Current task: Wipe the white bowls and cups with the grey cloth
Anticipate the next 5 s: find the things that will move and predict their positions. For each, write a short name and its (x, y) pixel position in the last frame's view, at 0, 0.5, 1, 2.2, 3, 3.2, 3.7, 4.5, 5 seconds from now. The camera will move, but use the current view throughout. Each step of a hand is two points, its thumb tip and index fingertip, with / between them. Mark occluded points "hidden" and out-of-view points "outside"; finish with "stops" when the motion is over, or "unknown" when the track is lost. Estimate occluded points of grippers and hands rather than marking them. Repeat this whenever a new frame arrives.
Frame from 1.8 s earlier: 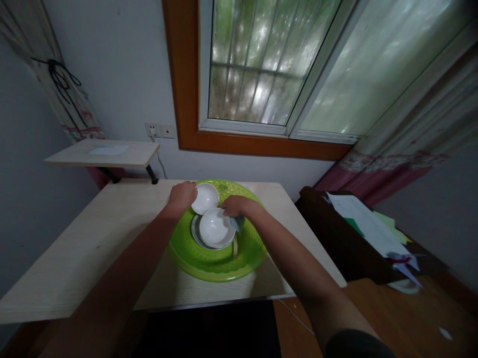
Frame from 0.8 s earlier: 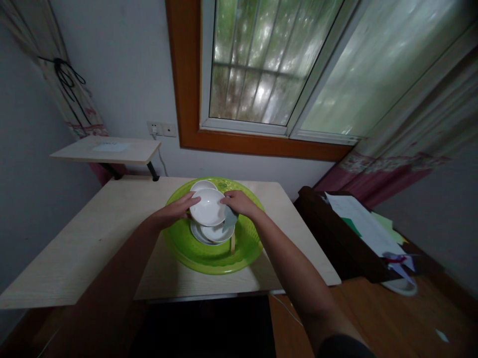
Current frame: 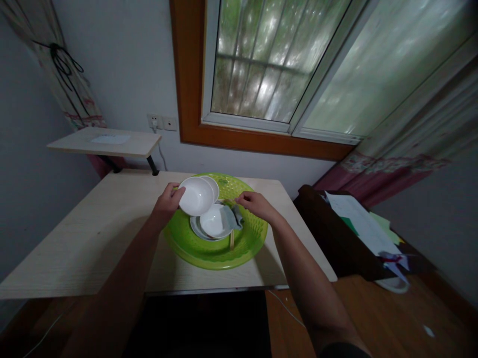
grey cloth: (232, 217) (233, 217) (232, 218) (237, 221) (232, 200) (232, 196) (226, 204) (207, 200) (206, 209)
right hand: (236, 199)/(239, 204) (238, 209)/(225, 205) (237, 211)/(232, 208) (237, 214)/(237, 212) (235, 186)/(238, 188) (233, 183)/(236, 184) (224, 174)/(228, 178) (216, 183)/(224, 176) (217, 192)/(214, 191)

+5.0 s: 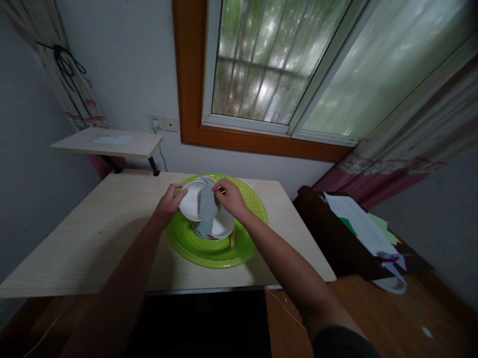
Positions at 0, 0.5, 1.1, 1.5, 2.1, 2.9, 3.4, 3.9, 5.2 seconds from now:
grey cloth: (208, 208) (210, 202) (222, 205) (234, 207) (233, 206) (224, 196) (225, 202) (222, 205) (203, 198)
right hand: (218, 192)/(214, 191) (214, 206)/(211, 195) (228, 193)/(231, 196) (235, 192)/(238, 194) (234, 194)/(238, 195) (233, 195)/(238, 193) (235, 195)/(229, 189) (231, 201)/(228, 199) (199, 223)/(195, 212)

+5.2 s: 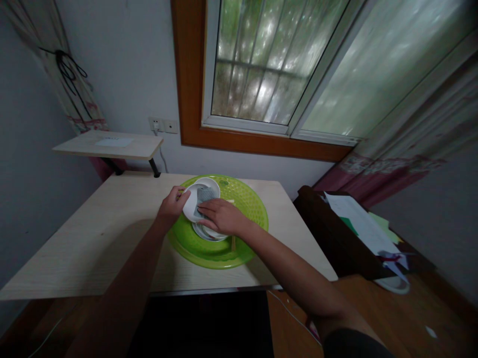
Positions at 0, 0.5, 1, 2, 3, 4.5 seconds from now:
grey cloth: (204, 199) (205, 209) (207, 206) stops
right hand: (200, 224)/(196, 213) (198, 234)/(197, 214) (201, 228)/(201, 211) (202, 229)/(203, 211) (198, 231)/(198, 215) (198, 230)/(197, 219)

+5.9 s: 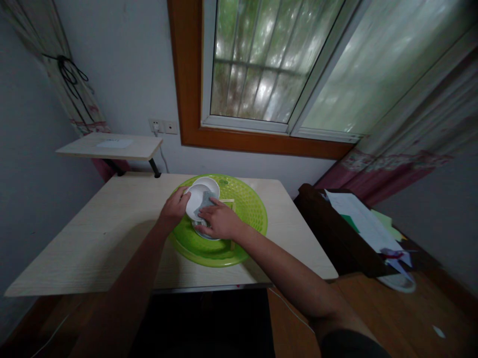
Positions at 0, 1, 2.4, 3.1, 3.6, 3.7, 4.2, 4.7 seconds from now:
grey cloth: (206, 206) (208, 200) (204, 213) (201, 205) (197, 213) (197, 213) (200, 207) (196, 215)
right hand: (196, 230)/(197, 216) (200, 222)/(202, 214) (195, 233)/(198, 219) (199, 224)/(200, 203) (199, 234)/(193, 215) (198, 234)/(192, 213) (197, 226)/(204, 214) (197, 236)/(192, 213)

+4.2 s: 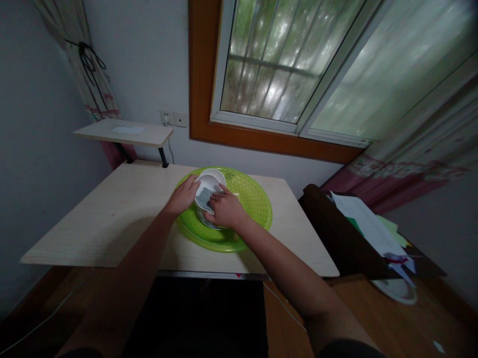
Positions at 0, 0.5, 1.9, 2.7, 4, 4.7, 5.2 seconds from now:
grey cloth: (207, 197) (203, 204) (208, 188) (211, 188) (201, 196) (203, 195) (210, 187)
right hand: (203, 214)/(209, 204) (202, 224)/(198, 202) (197, 217)/(198, 196) (199, 215)/(205, 204) (203, 213)/(197, 204) (204, 214)/(199, 206) (206, 206)/(207, 204)

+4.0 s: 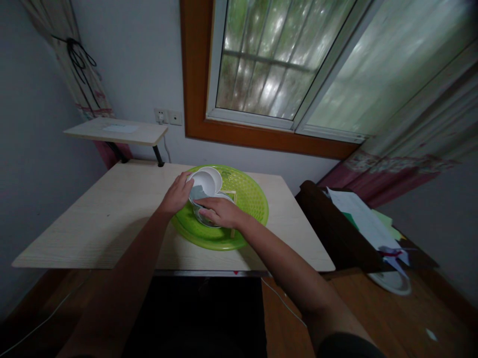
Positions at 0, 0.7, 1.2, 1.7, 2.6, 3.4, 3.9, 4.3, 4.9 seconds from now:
grey cloth: (197, 195) (199, 193) (206, 185) (198, 194) (198, 194) (201, 194) (210, 188) (199, 201) (207, 190)
right hand: (199, 211)/(193, 203) (200, 212)/(196, 205) (202, 205)/(203, 202) (201, 211)/(194, 203) (202, 212)/(194, 202) (200, 211)/(195, 205) (201, 207)/(203, 198) (199, 220)/(193, 204) (199, 214)/(201, 199)

